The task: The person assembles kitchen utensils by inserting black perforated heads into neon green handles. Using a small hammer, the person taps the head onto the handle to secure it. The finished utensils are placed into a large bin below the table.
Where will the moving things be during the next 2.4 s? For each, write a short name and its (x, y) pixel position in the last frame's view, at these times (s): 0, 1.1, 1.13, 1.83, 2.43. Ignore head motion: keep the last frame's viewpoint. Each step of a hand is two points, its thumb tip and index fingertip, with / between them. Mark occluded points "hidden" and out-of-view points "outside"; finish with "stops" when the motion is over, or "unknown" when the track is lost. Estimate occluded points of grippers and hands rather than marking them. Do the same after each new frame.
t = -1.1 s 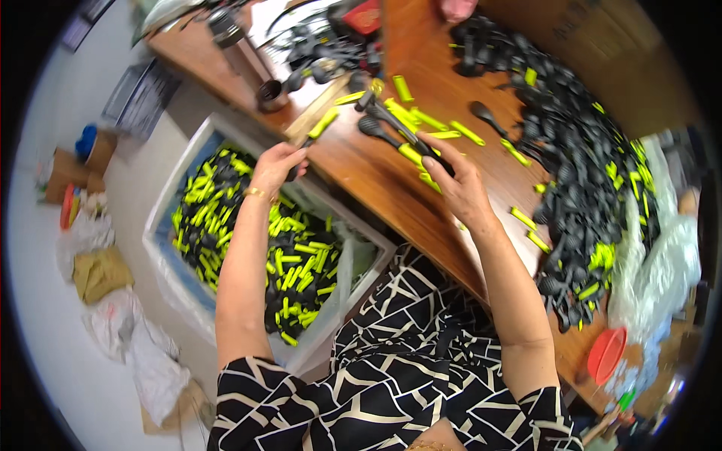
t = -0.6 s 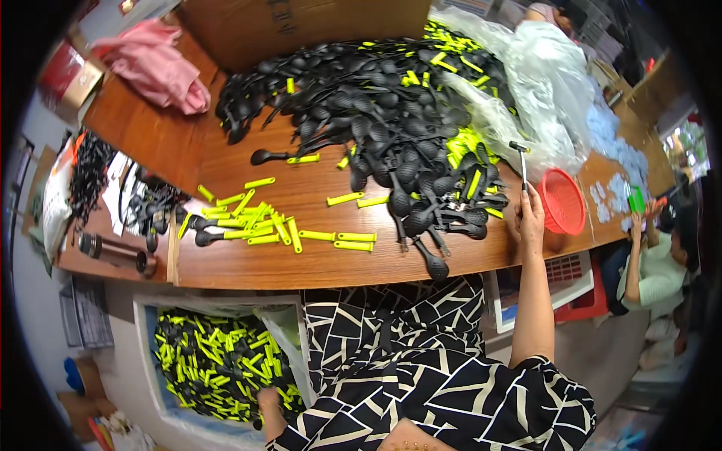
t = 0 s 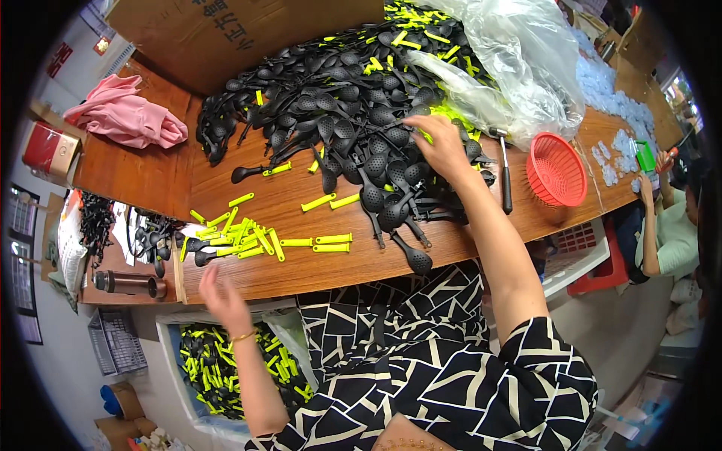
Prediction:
black perforated utensil head: (414, 256) (324, 259) (322, 257) (319, 274) (322, 278)
neon green handle: (345, 201) (343, 207) (343, 207) (328, 256) (331, 259)
left hand: (229, 281)/(219, 268) (323, 262)/(322, 246) (323, 263)/(321, 246) (324, 274)/(323, 259) (326, 279)/(325, 263)
right hand: (416, 136)/(410, 123) (346, 200)/(344, 196) (346, 200)/(345, 197) (335, 259)/(326, 257) (337, 263)/(331, 256)

